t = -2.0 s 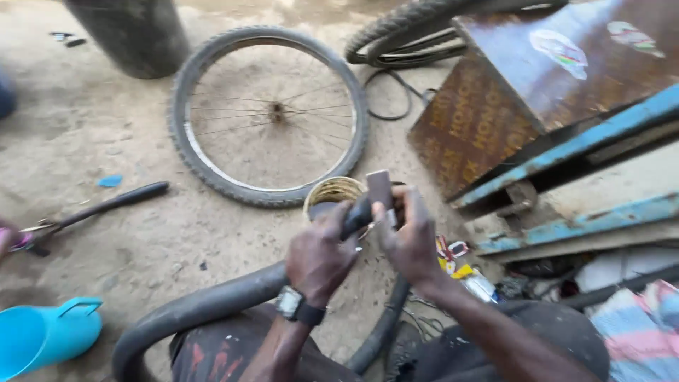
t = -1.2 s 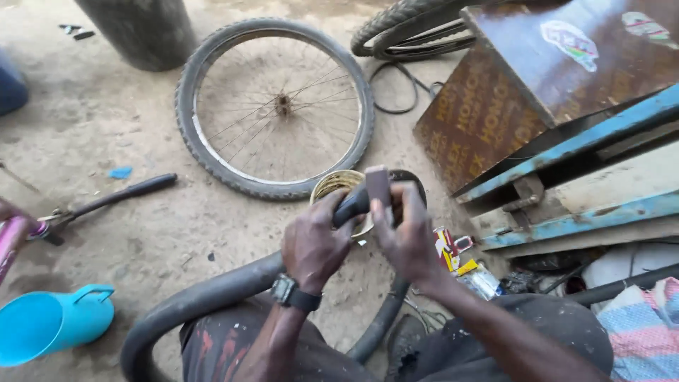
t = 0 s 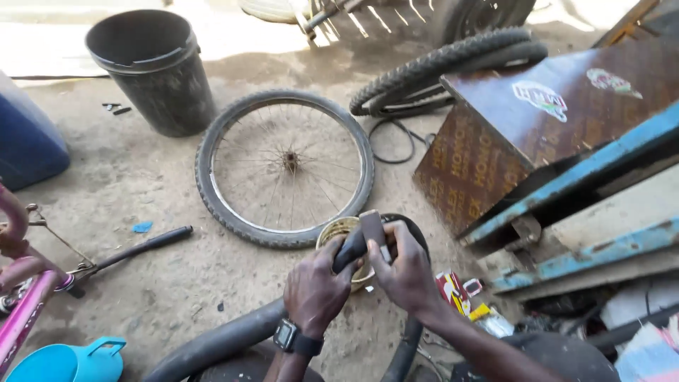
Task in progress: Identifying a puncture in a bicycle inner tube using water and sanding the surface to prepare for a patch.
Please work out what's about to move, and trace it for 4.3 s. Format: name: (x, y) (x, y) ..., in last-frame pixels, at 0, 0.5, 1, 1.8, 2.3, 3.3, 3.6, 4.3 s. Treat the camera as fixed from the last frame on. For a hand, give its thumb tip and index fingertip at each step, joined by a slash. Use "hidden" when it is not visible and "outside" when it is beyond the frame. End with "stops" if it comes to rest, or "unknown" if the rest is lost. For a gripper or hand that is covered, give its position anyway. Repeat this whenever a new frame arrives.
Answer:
black bicycle inner tube: (350, 249) (343, 251) (336, 251) (325, 249) (327, 247) (312, 249) (315, 250) (313, 257)
sandpaper-wrapped pipe: (375, 236) (373, 239) (366, 245) (390, 213) (418, 221) (398, 252) (375, 256) (356, 256)
left hand: (354, 265)/(340, 238) (350, 264)/(333, 238) (343, 263)/(325, 236) (326, 275)/(317, 238) (322, 278)/(309, 238) (256, 237)/(287, 239) (278, 237)/(295, 240) (290, 238)/(298, 238)
right hand: (370, 254)/(374, 246) (368, 257)/(370, 247) (362, 262)/(367, 247) (375, 238)/(382, 221) (407, 246)/(408, 225) (394, 267)/(391, 244) (372, 278)/(372, 248) (358, 274)/(365, 232)

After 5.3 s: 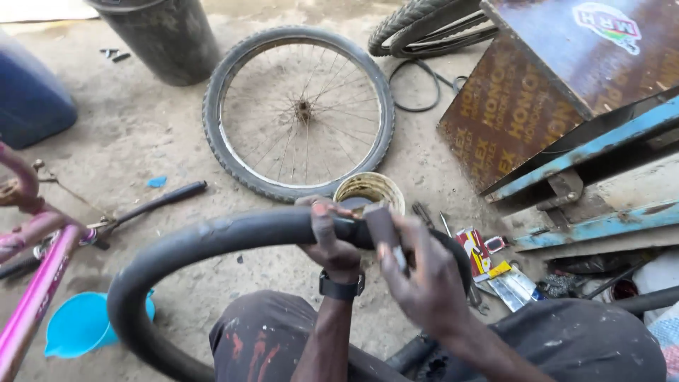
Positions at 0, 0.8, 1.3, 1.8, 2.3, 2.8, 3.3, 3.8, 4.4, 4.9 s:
black bicycle inner tube: (339, 228) (343, 228) (340, 227) (332, 223) (326, 226) (322, 223) (327, 226) (330, 224) (331, 225) (345, 228)
sandpaper-wrapped pipe: (386, 237) (400, 239) (384, 236) (403, 205) (374, 235) (380, 223) (400, 201) (399, 212) (436, 179) (423, 241)
left hand: (319, 207)/(322, 203) (305, 203)/(326, 210) (313, 206)/(312, 200) (295, 202)/(314, 204) (284, 211)/(313, 203) (277, 218)/(313, 205) (283, 223)/(317, 207) (278, 220)/(315, 205) (280, 221)/(318, 207) (302, 225)/(328, 205)
right hand: (385, 251)/(394, 213) (400, 251)/(397, 214) (384, 250)/(391, 214) (416, 213)/(401, 192) (387, 226)/(369, 217) (388, 231)/(371, 222) (417, 201)/(392, 202) (409, 220)/(383, 208) (437, 206)/(417, 175) (396, 246)/(398, 234)

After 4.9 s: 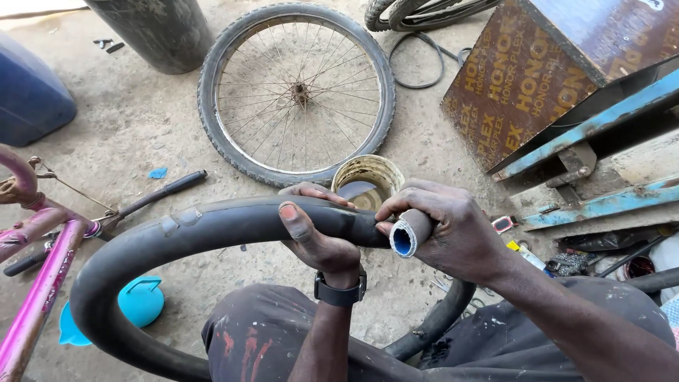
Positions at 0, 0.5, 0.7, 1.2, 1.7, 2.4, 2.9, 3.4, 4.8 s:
black bicycle inner tube: (329, 219) (338, 222) (336, 222) (310, 217) (315, 215) (315, 223) (316, 215) stops
sandpaper-wrapped pipe: (412, 230) (391, 228) (426, 207) (428, 199) (374, 213) (365, 246) (379, 210) (367, 228) (366, 223)
left hand: (281, 217)/(312, 194) (298, 212)/(320, 202) (284, 213)/(314, 201) (252, 213)/(291, 193) (264, 208)/(302, 194) (272, 208)/(310, 200) (265, 206)/(304, 200) stops
right hand: (384, 235)/(384, 223) (383, 238)/(391, 224) (399, 224)/(401, 216) (419, 237)/(404, 191) (389, 213)/(373, 200) (375, 237)/(365, 219) (390, 218)/(372, 210) (376, 234)/(359, 221) (361, 246)/(349, 232)

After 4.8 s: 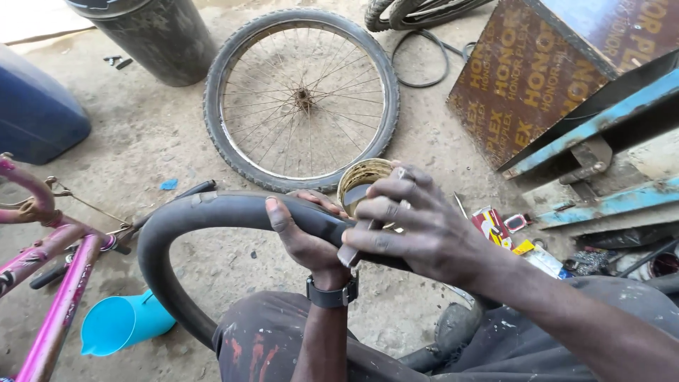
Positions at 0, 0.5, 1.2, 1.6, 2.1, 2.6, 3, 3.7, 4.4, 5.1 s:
black bicycle inner tube: (316, 221) (320, 222) (321, 235) (320, 232) (320, 226) (316, 228) (318, 232) (319, 232) (313, 230) (311, 216)
sandpaper-wrapped pipe: (366, 226) (386, 211) (408, 192) (400, 192) (369, 249) (394, 190) (385, 213) (402, 196) (372, 236) (408, 233)
right hand: (362, 249)/(349, 236) (385, 215)/(367, 211) (404, 196)/(388, 192) (406, 192)/(389, 192) (374, 249)/(356, 250) (391, 194)/(376, 197) (387, 220)/(370, 220) (396, 205)/(382, 200) (371, 241)/(359, 235) (398, 231)/(393, 198)

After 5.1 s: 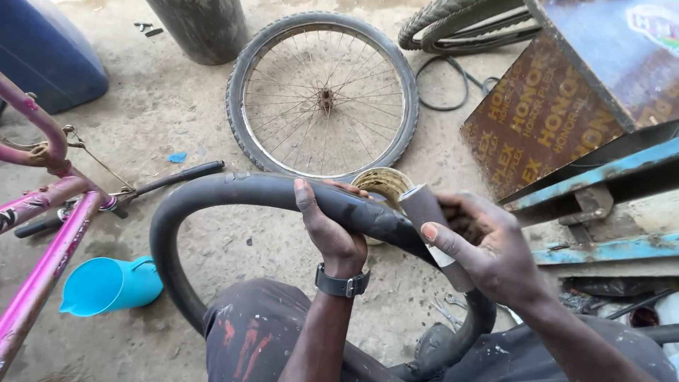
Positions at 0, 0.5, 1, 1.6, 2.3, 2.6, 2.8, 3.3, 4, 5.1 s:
black bicycle inner tube: (339, 206) (374, 186) (380, 188) (388, 202) (390, 204) (393, 209) (384, 205) (398, 193) (375, 187) (369, 183)
sandpaper-wrapped pipe: (437, 237) (486, 214) (478, 224) (466, 209) (471, 185) (473, 191) (461, 212) (475, 203) (492, 206) (500, 193)
left hand: (295, 185)/(332, 187) (425, 206)/(399, 158) (431, 215)/(407, 170) (453, 212)/(427, 183) (452, 212)/(424, 190) (453, 215)/(427, 193) (446, 209)/(418, 185) (442, 208)/(425, 176) (420, 207)/(401, 166) (407, 202)/(382, 160)
right hand: (429, 232)/(425, 201) (492, 183)/(466, 175) (474, 210)/(482, 193) (459, 191)/(469, 184) (456, 184)/(470, 186) (458, 186)/(470, 187) (448, 203)/(462, 198) (472, 199)/(480, 191) (491, 191)/(498, 177) (495, 192)/(473, 152)

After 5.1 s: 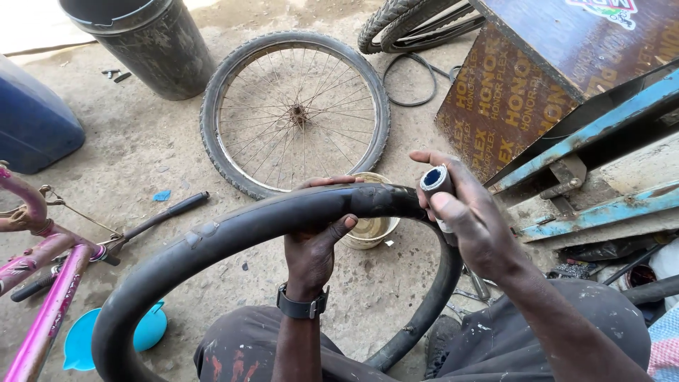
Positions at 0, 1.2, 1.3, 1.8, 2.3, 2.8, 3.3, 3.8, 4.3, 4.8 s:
black bicycle inner tube: (318, 205) (323, 207) (330, 211) (348, 212) (365, 216) (360, 216) (351, 218) (347, 213) (344, 216) (349, 219)
sandpaper-wrapped pipe: (440, 196) (401, 214) (404, 199) (421, 194) (429, 184) (436, 201) (449, 226) (415, 202) (427, 180) (438, 189)
left hand: (357, 218)/(328, 181) (368, 223)/(338, 187) (382, 225)/(349, 189) (399, 228)/(367, 188) (411, 241)/(383, 198) (409, 240)/(381, 195) (398, 245)/(373, 203) (401, 236)/(372, 199) (406, 237)/(375, 199) (413, 237)/(383, 200)
right hand: (432, 198)/(413, 160) (395, 211)/(400, 194) (395, 199)/(402, 188) (413, 193)/(415, 184) (421, 188)/(422, 176) (427, 203)/(430, 190) (437, 204)/(439, 188) (403, 187)/(412, 179) (416, 165)/(427, 157) (424, 165)/(433, 158)

